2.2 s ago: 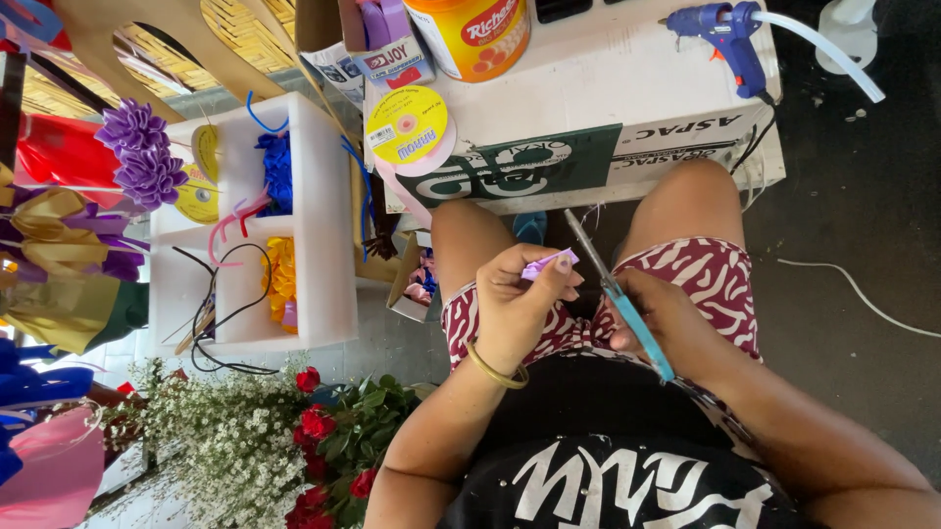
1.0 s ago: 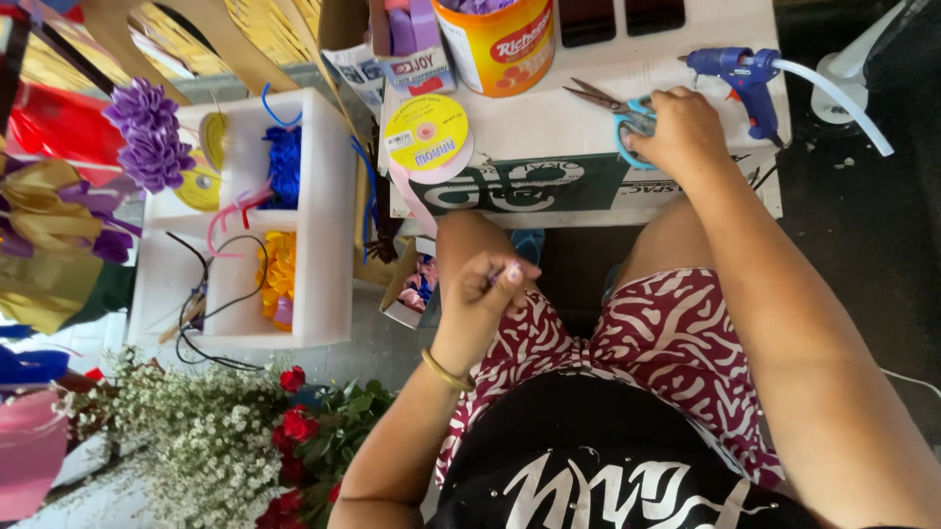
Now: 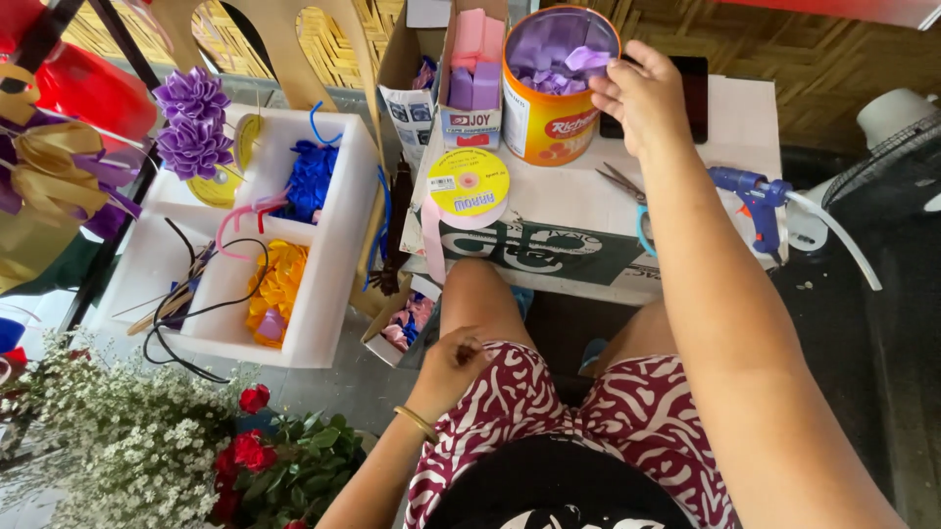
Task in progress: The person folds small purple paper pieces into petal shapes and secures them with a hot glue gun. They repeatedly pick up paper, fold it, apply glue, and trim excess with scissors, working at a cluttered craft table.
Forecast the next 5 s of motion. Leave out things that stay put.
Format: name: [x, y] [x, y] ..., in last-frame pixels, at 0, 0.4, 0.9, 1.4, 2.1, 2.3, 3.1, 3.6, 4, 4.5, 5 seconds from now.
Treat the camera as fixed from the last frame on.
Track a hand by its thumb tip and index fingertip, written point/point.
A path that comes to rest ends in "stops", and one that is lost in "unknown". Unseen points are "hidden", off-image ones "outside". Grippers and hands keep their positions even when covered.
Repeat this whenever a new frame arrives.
purple folded petal piece: hidden hidden hidden [512, 70] [678, 361] [657, 417] [654, 466] [679, 461] [666, 463] [672, 467] [675, 470]
left hand: [490, 351]/[487, 334] [447, 198]/[436, 229] [496, 106]/[494, 94] [495, 87]/[503, 87] [670, 335]/[674, 311] [657, 373]/[660, 367] [648, 433]/[633, 453] [652, 436]/[658, 446] [646, 437]/[659, 444] [649, 452]/[665, 449] [660, 440]/[675, 433]
right hand: [617, 62]/[634, 44] [732, 259]/[709, 287] [698, 363]/[734, 343] [699, 368]/[736, 347] [706, 374]/[712, 315] [667, 397]/[676, 373] [677, 456]/[664, 467] [708, 513]/[674, 417] [672, 445]/[668, 435] [675, 446]/[672, 436] [675, 445]/[664, 437]

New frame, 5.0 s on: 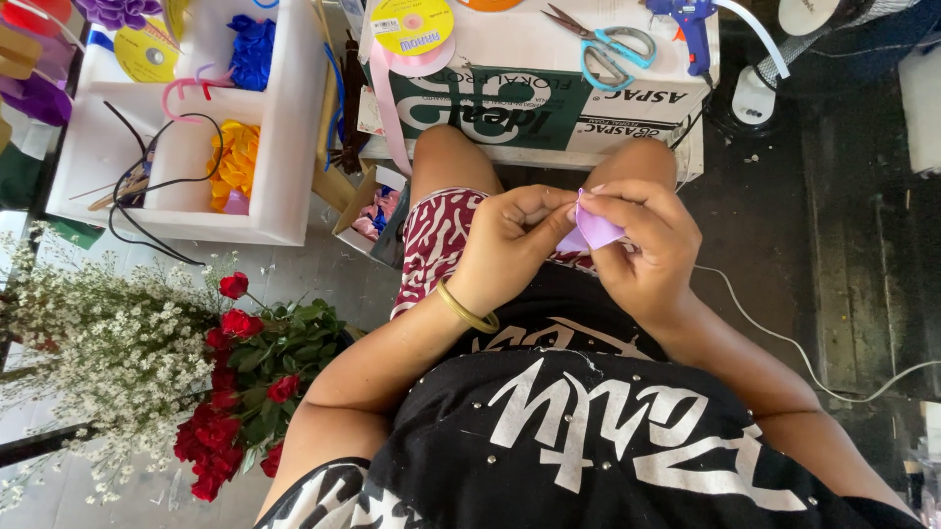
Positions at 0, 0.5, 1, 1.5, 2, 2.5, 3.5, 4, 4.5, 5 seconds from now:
blue hot glue gun: [690, 13] [690, 13] [690, 13] [690, 13] [690, 13] [690, 13] [684, 32] [809, 143] [720, 248] [716, 247]
purple folded petal piece: [591, 228] [582, 227] [587, 232] [592, 270] [598, 187] [603, 201] [576, 227] [584, 204] [598, 208] [594, 206]
left hand: [577, 202]/[591, 196] [574, 198]/[592, 192] [571, 209]/[591, 204] [573, 256]/[571, 255] [569, 198]/[575, 218] [582, 228]/[586, 184] [557, 229]/[564, 223] [560, 208]/[565, 202] [574, 213]/[578, 208] [569, 210]/[577, 210]
right hand: [591, 207]/[581, 198] [597, 217]/[588, 191] [588, 216]/[592, 201] [578, 256]/[580, 252] [601, 226]/[600, 222] [614, 210]/[612, 229] [666, 59]/[701, 40] [775, 165]/[780, 145] [698, 266]/[721, 248] [696, 266]/[723, 250]

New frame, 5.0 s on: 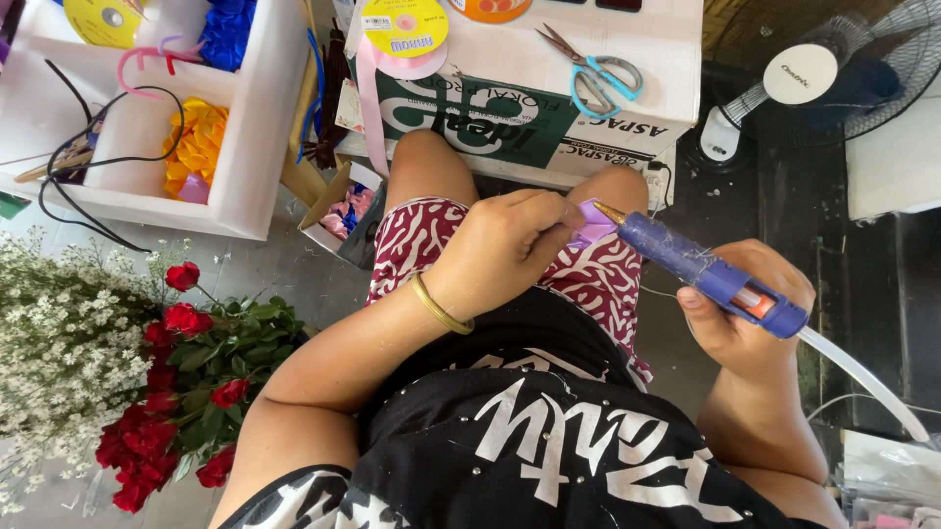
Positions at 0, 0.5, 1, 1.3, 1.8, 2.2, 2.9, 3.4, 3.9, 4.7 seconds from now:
blue hot glue gun: [709, 273] [710, 278] [711, 278] [715, 238] [699, 47] [687, 58] [692, 66] [692, 66] [692, 66] [678, 73]
purple folded petal piece: [593, 222] [585, 216] [584, 213] [580, 209] [566, 240] [580, 233] [586, 261] [587, 269] [585, 248] [543, 220]
left hand: [568, 224]/[576, 225] [562, 218]/[570, 216] [558, 216]/[567, 212] [550, 215]/[559, 212] [554, 244]/[530, 231] [571, 232]/[546, 214] [592, 245]/[593, 235] [589, 242]/[592, 243] [534, 220]/[571, 229] [537, 222]/[544, 220]
right hand: [682, 289]/[706, 276] [683, 293]/[709, 278] [685, 295]/[711, 283] [697, 245]/[704, 248] [685, 60]/[694, 68] [674, 106]/[699, 108] [593, 245]/[599, 238] [597, 250]/[599, 254] [593, 246]/[601, 231] [667, 97]/[701, 86]

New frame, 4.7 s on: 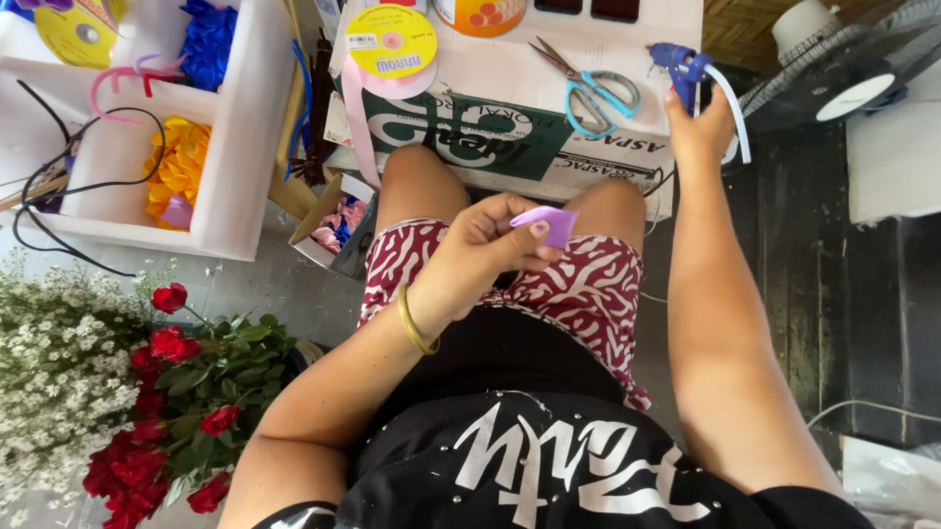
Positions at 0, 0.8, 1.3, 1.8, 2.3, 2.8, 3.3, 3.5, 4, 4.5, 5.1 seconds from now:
blue hot glue gun: [682, 69] [690, 274] [678, 274] [671, 279] [746, 85] [693, 91] [697, 81] stops
purple folded petal piece: [548, 225] [559, 217] [558, 221] [556, 222] [542, 230] [572, 241] [589, 257] [587, 260] [587, 263] [585, 261] [571, 247]
left hand: [542, 228]/[549, 225] [551, 213]/[560, 221] [546, 212]/[556, 213] [551, 209]/[561, 211] [536, 223]/[541, 240] [561, 232]/[570, 238] [580, 250]/[588, 251] [577, 260]/[584, 259] [597, 284]/[596, 265] [591, 269]/[595, 267] [566, 251]/[568, 248]
right hand: [670, 94]/[705, 82] [672, 290]/[688, 269] [652, 282]/[678, 274] [648, 292]/[674, 282] [726, 106]/[722, 105] [685, 124]/[714, 110] [610, 283]/[612, 280] [610, 280]/[613, 274] [609, 267]/[624, 262] [599, 266]/[604, 275] [703, 141]/[710, 136]

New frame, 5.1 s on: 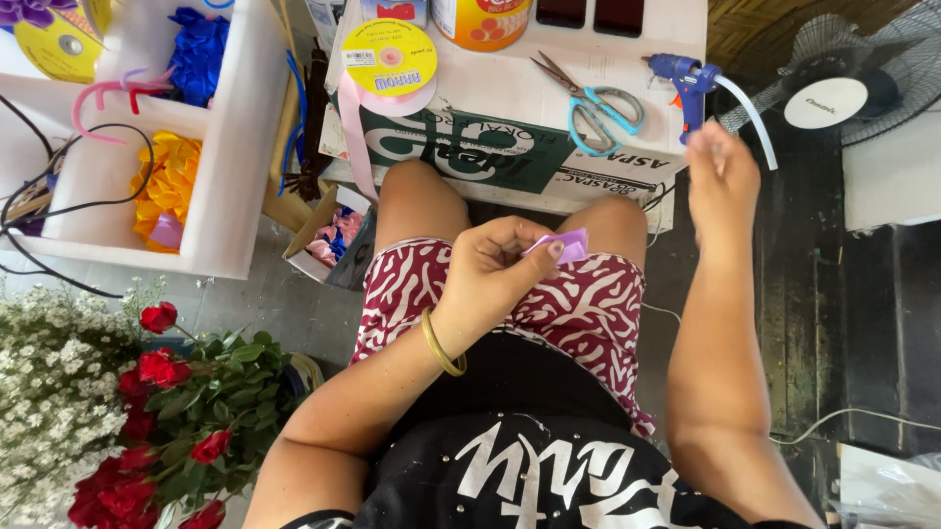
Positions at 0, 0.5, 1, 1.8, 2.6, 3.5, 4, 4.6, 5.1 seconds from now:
blue hot glue gun: [688, 81] [707, 94] [693, 304] [687, 300] [705, 96] [676, 95] stops
purple folded petal piece: [565, 247] [554, 253] [559, 243] [558, 246] [541, 248] [564, 265] [563, 277] [561, 275] [566, 270]
left hand: [559, 250]/[561, 247] [551, 254]/[553, 250] [551, 245]/[555, 240] [553, 252]/[558, 244] [537, 248]/[540, 240] [556, 262]/[565, 254] [567, 277]/[575, 268] [560, 276]/[572, 250] [544, 258]/[559, 242]
right hand: [693, 142]/[700, 137] [684, 115]/[690, 120] [681, 311]/[693, 282] [675, 313]/[694, 287] [691, 114]/[697, 111] [580, 277]/[580, 248] [578, 285]/[581, 275] [569, 274]/[572, 286] [588, 268]/[589, 286]

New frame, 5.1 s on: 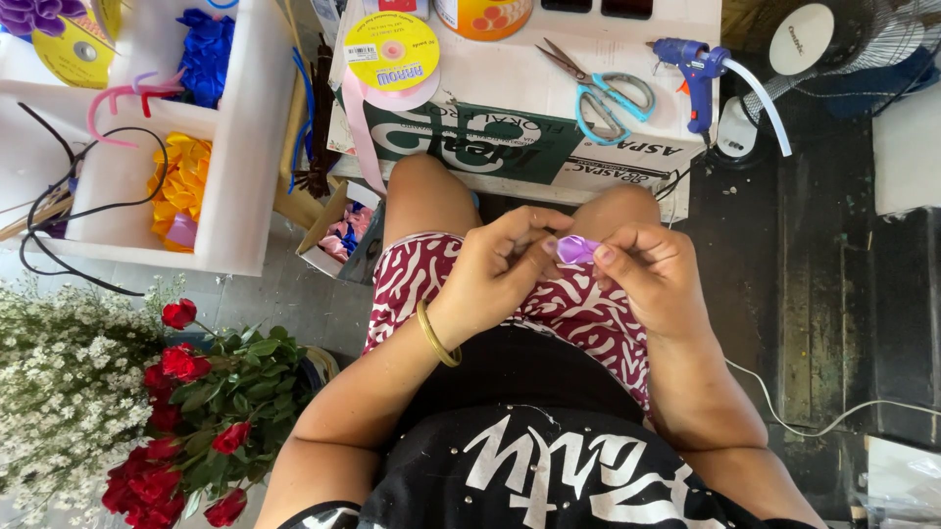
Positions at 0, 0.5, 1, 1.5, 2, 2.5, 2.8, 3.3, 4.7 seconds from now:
blue-handled scissors: [594, 84] [594, 84] [594, 84] [594, 84] [594, 84] [594, 84] [594, 84] [594, 84] [605, 103]
purple folded petal piece: [576, 250] [589, 235] [621, 218] [625, 217] [626, 218] [626, 219] [621, 222] [578, 245] [559, 224]
left hand: [552, 239]/[568, 221] [549, 240]/[550, 214] [555, 214]/[576, 198] [567, 216]/[556, 186] [562, 218]/[556, 191] [571, 226]/[553, 185] [565, 220]/[562, 174] [559, 238]/[564, 229] [557, 227]/[564, 237]
right hand: [599, 248]/[600, 266] [617, 241]/[619, 248] [641, 219]/[637, 225] [644, 219]/[645, 228] [645, 219]/[646, 229] [645, 222]/[646, 230] [641, 224]/[641, 234] [613, 242]/[595, 229] [591, 124]/[616, 118]

